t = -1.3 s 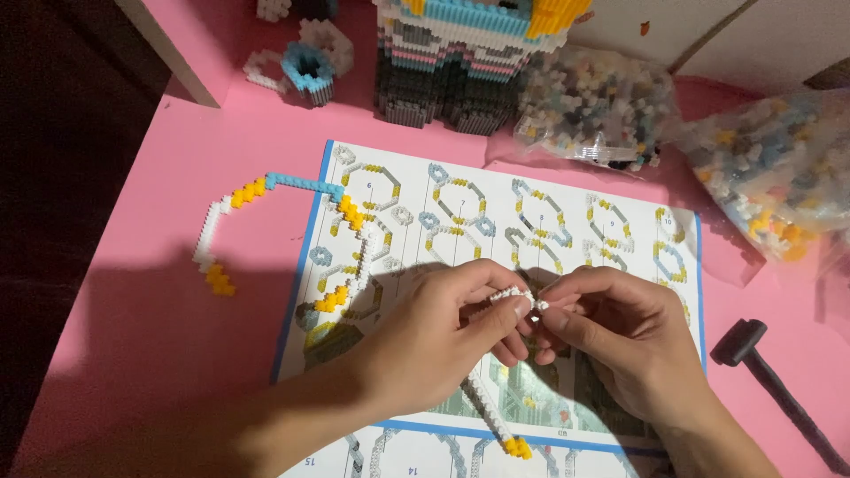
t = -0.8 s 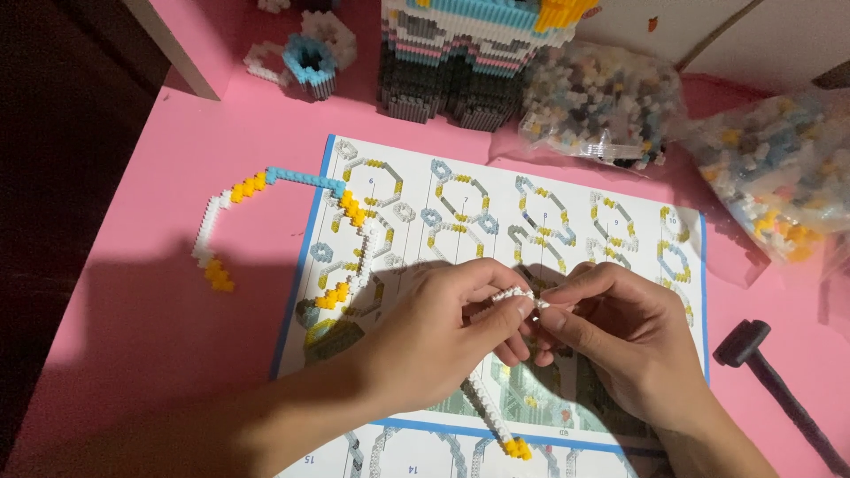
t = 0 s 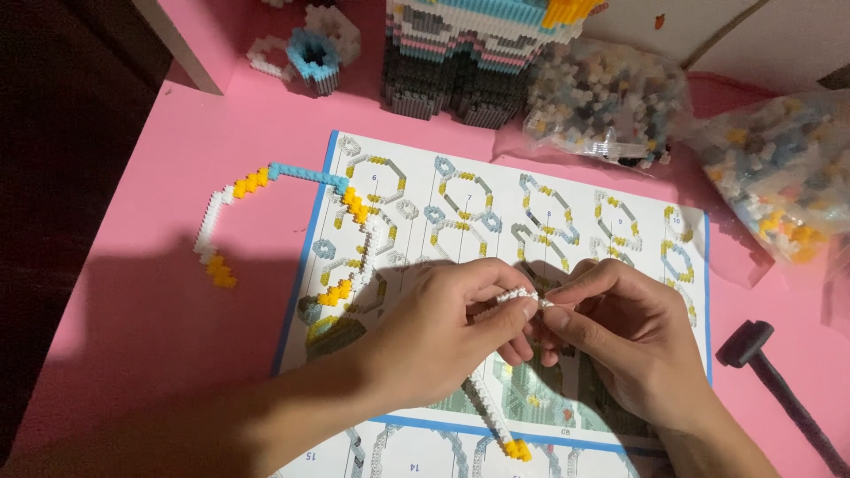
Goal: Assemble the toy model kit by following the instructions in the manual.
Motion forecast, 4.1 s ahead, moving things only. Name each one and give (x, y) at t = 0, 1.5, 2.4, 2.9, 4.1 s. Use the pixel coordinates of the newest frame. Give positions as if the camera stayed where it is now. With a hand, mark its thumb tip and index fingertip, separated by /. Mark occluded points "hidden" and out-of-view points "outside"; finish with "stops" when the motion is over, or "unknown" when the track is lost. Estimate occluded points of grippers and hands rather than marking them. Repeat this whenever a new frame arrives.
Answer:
white and yellow brick strip: (510, 296) (532, 363) (531, 334) (513, 301) (502, 292)
small white brick: hidden hidden (646, 257) (560, 297) (552, 307)
left hand: (533, 304)/(538, 313) (579, 384)/(569, 385) (573, 348)/(561, 362) (554, 309)/(545, 320) (538, 300)/(538, 311)
right hand: (554, 317)/(552, 313) (759, 216)/(762, 224) (644, 266)/(635, 264) (569, 304)/(555, 302) (566, 319)/(559, 313)

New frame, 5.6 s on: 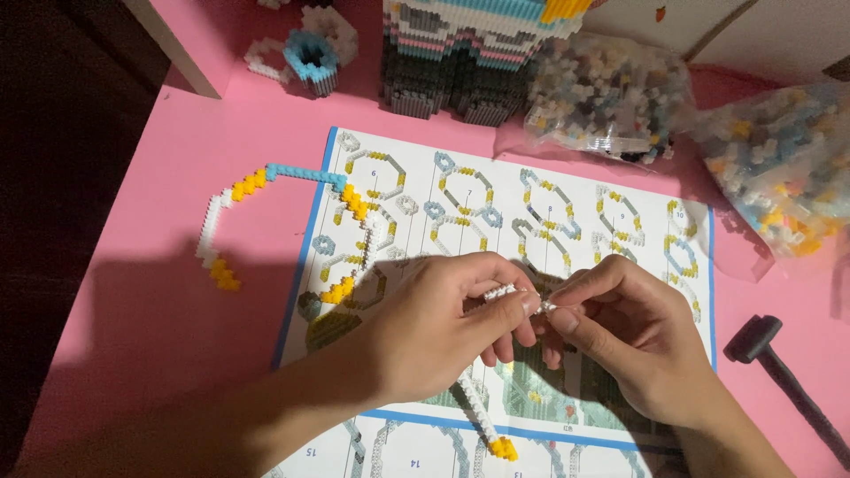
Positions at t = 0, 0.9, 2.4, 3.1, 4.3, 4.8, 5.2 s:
white and yellow brick strip: (498, 293) (499, 297) (486, 300) (483, 300) (486, 310) (522, 363) (518, 336)
left hand: (532, 300)/(532, 316) (531, 303)/(531, 321) (533, 314)/(533, 321) (529, 318)/(530, 324) (544, 324)/(538, 332) (582, 390)/(566, 388) (573, 356)/(563, 361)

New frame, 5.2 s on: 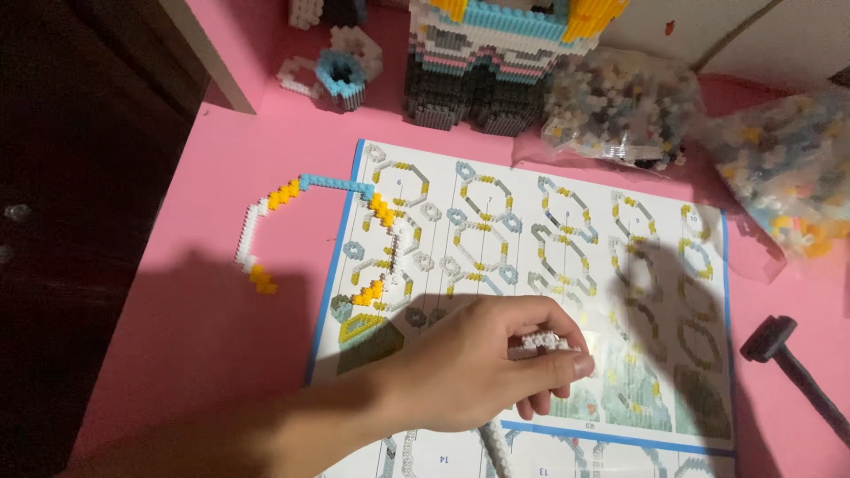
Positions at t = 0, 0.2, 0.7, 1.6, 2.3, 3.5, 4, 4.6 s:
small yellow brick: hidden (690, 300) (605, 332) (594, 311) (596, 296) (593, 303) stops
left hand: (586, 361)/(577, 366) (581, 354)/(573, 363) (567, 349)/(578, 353) (526, 306)/(565, 314) (522, 304)/(557, 309) (532, 318)/(554, 313) (532, 330)/(557, 323) (529, 333)/(559, 330)

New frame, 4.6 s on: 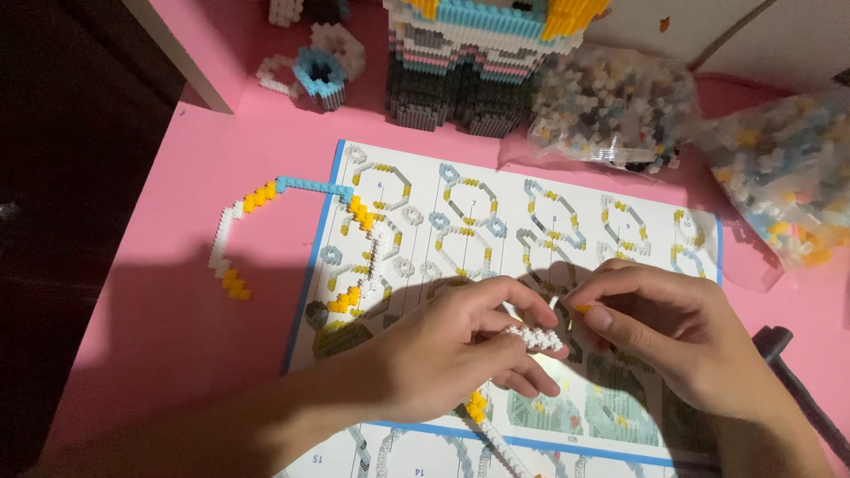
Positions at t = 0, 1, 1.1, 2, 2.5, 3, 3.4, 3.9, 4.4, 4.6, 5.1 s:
white and yellow brick strip: (515, 336) (513, 329) (513, 329) (511, 339) (503, 338) (498, 324) (493, 328) (511, 353) (503, 350) (497, 350) (495, 350)
left hand: (519, 337)/(551, 334) (520, 329)/(548, 326) (519, 329)/(548, 327) (523, 339)/(550, 341) (519, 344)/(530, 330) (516, 336)/(503, 318) (519, 338)/(520, 320) (518, 361)/(519, 348) (519, 356)/(520, 340) stops
right hand: (594, 318)/(574, 309) (589, 318)/(570, 311) (590, 318)/(570, 312) (575, 322)/(573, 297) (572, 337)/(560, 334) (562, 352)/(571, 347) (556, 360)/(564, 357) (556, 392)/(566, 385) (549, 399)/(553, 365) (545, 396)/(546, 364) (549, 393)/(558, 372)

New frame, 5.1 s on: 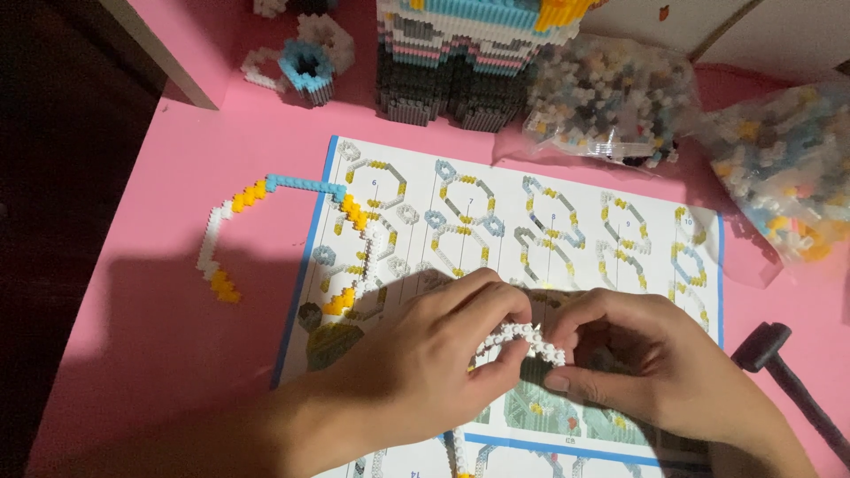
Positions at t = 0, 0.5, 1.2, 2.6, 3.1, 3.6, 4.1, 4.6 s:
white and yellow brick strip: (495, 340) (488, 348) (487, 349) (493, 314) (513, 319) (528, 303) (513, 297) (508, 307)
small yellow brick: (568, 304) (568, 304) (568, 304) (568, 304) (564, 278) (590, 265) (565, 321) (555, 322)
left hand: (521, 341)/(522, 328) (538, 364)/(531, 362) (534, 363)/(528, 358) (547, 330)/(536, 322) (554, 337)/(542, 320) (568, 320)/(558, 325) (551, 314)/(548, 320) (548, 321)/(554, 325)
right hand: (549, 382)/(559, 361) (545, 398)/(555, 378) (550, 374)/(557, 394) outside (579, 319)/(566, 263) (598, 293)/(594, 278) (580, 333)/(579, 321) (569, 338)/(565, 319)

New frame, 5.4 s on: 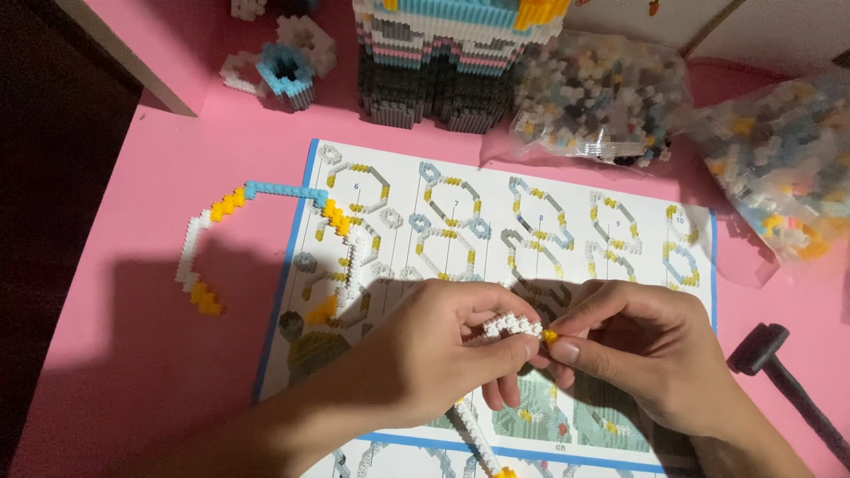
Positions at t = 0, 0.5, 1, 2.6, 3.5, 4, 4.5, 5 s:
white and yellow brick strip: (498, 327) (502, 334) (487, 336) (526, 334) (512, 310) (505, 299) (494, 315) (497, 318)
small yellow brick: (550, 337) (549, 337) (543, 337) (594, 345) (568, 314) (561, 307) (545, 310) (553, 325)
small yellow brick: hidden hidden hidden (835, 242) (703, 271) (595, 295) (583, 304) (574, 311)
left hand: (535, 341)/(544, 349) (536, 347)/(543, 350) (532, 342)/(534, 350) (564, 362)/(574, 345) (552, 326)/(567, 321) (543, 317)/(558, 306) (555, 324)/(552, 325) (550, 333)/(549, 334)
right hand: (558, 351)/(560, 345) (556, 352)/(560, 354) (552, 351)/(556, 355) (779, 216)/(775, 243) unknown

